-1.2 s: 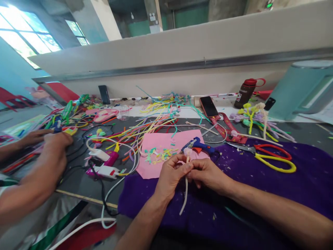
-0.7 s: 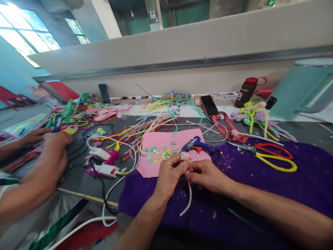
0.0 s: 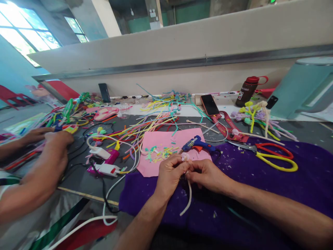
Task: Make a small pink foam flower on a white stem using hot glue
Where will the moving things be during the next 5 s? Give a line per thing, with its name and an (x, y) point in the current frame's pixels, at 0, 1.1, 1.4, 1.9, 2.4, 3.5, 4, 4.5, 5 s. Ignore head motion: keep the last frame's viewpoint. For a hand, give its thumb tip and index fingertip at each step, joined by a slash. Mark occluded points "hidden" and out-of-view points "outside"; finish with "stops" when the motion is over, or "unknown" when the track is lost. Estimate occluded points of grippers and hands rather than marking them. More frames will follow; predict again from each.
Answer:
pink flower on white stem: (189, 183) (189, 182) (188, 183) (189, 185) (189, 186) (187, 183) (178, 171) (182, 160) (183, 162)
left hand: (189, 163)/(190, 168) (190, 160)/(188, 170) (192, 164)/(190, 165) (191, 161)/(189, 168) (190, 162)/(187, 169) (190, 163)/(190, 164) (192, 157)/(189, 159) (185, 149)/(185, 153) (190, 152)/(188, 154)
right hand: (188, 176)/(190, 181) (189, 179)/(192, 182) (187, 174)/(191, 181) (188, 176)/(190, 184) (189, 177)/(190, 185) (188, 174)/(190, 183) (201, 147)/(201, 151) (207, 137)/(207, 142) (203, 143)/(201, 144)

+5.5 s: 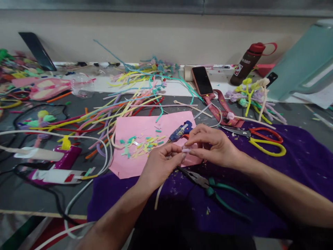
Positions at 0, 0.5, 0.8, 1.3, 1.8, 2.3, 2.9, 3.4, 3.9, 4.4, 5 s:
pink flower on white stem: (174, 163) (171, 170) (172, 169) (171, 166) (171, 168) (172, 166) (171, 167) (159, 167) (153, 158) (156, 161) (157, 163)
blue hot glue gun: (183, 131) (183, 131) (183, 131) (183, 131) (183, 131) (186, 130) (192, 116) (203, 110) (199, 118) (195, 122) (197, 120)
left hand: (186, 156)/(186, 156) (183, 155)/(183, 152) (183, 155)/(180, 154) (179, 152)/(175, 151) (180, 152)/(177, 152) (179, 153)/(175, 152) (178, 153)/(174, 151) (163, 143)/(162, 145) (153, 139)/(152, 138) (157, 142)/(156, 137) (160, 145)/(159, 145)
right hand: (191, 153)/(185, 147) (197, 135)/(196, 137) (195, 144)/(190, 145) (201, 136)/(195, 135) (193, 145)/(188, 146) (207, 136)/(208, 131) (206, 126)/(203, 125) (205, 135)/(207, 130) (205, 130)/(205, 134) (202, 135)/(201, 139) (203, 132)/(202, 135)

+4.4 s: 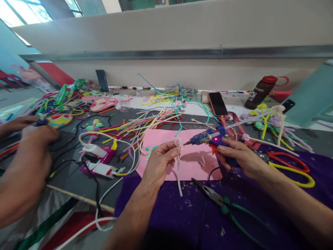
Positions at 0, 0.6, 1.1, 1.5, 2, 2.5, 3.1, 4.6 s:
pink flower on white stem: (178, 165) (179, 167) (179, 164) (175, 165) (194, 171) (195, 172) (191, 172) (184, 171)
left hand: (180, 150)/(180, 146) (183, 152)/(182, 153) (180, 149)/(180, 144) (175, 144)/(177, 144) (197, 157)/(199, 155) (195, 158)/(199, 156) (195, 158)/(194, 158) (187, 153)/(184, 159)
right hand: (218, 148)/(218, 152) (219, 146)/(219, 149) (218, 148)/(212, 142) (216, 149)/(213, 148) (203, 154)/(204, 146) (203, 155)/(205, 148) (210, 151)/(211, 148) (219, 150)/(212, 148)

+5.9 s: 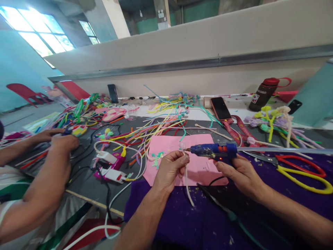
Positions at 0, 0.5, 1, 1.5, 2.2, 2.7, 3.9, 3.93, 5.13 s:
pink flower on white stem: (186, 174) (186, 174) (186, 174) (186, 174) (185, 171) (190, 171) (190, 175) (190, 175) (195, 181)
blue hot glue gun: (215, 151) (217, 150) (216, 150) (215, 150) (221, 146) (216, 142) (209, 146) stops
left hand: (189, 156)/(187, 160) (190, 157)/(187, 161) (189, 157)/(187, 161) (189, 156)/(187, 160) (188, 156)/(186, 158) (194, 160)/(192, 161) (195, 161)/(195, 165) (195, 161)/(195, 165) (202, 166)/(201, 171)
right hand: (218, 164)/(222, 174) (218, 162)/(222, 173) (218, 163)/(220, 173) (217, 164)/(219, 173) (220, 157)/(219, 161) (217, 149)/(220, 150) (212, 167)/(205, 165) (212, 166)/(205, 165) (209, 166)/(208, 166)

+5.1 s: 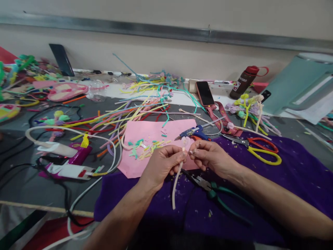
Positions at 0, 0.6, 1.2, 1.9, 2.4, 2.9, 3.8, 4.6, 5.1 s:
pink flower on white stem: (179, 169) (180, 170) (179, 170) (179, 171) (179, 172) (172, 179) (171, 181) (172, 176) (173, 175)
left hand: (187, 154)/(185, 159) (188, 155)/(185, 160) (186, 151)/(183, 158) (186, 151)/(183, 158) (188, 154)/(183, 160) (192, 161)/(187, 171) (192, 162)/(189, 171) (189, 157)/(191, 165) (188, 155)/(191, 165)
right hand: (194, 153)/(192, 153) (192, 158)/(193, 153) (191, 156)/(191, 158) (190, 158)/(191, 158) (194, 158)/(189, 157) (205, 150)/(199, 150) (204, 157)/(195, 160) (211, 136)/(201, 135) (203, 142)/(198, 145)

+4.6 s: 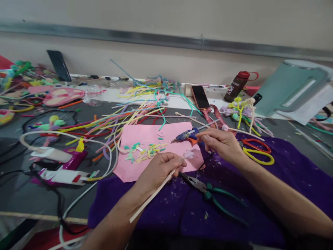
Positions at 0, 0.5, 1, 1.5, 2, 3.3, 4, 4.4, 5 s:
pink flower on white stem: (168, 178) (169, 177) (169, 179) (169, 180) (169, 176) (176, 178) (175, 172) (177, 175) (178, 169)
left hand: (184, 159)/(187, 168) (183, 157)/(186, 167) (185, 159)/(188, 169) (185, 159)/(188, 168) (181, 155)/(186, 164) (182, 154)/(185, 159) (179, 154)/(181, 156) (179, 155)/(179, 156) (178, 156)/(178, 154)
right hand: (205, 138)/(196, 137) (198, 144)/(193, 147) (196, 158)/(187, 147) (194, 160)/(186, 151) (200, 142)/(193, 136) (204, 138)/(207, 148) (196, 148)/(199, 153) (194, 154)/(192, 154) (208, 135)/(206, 135)

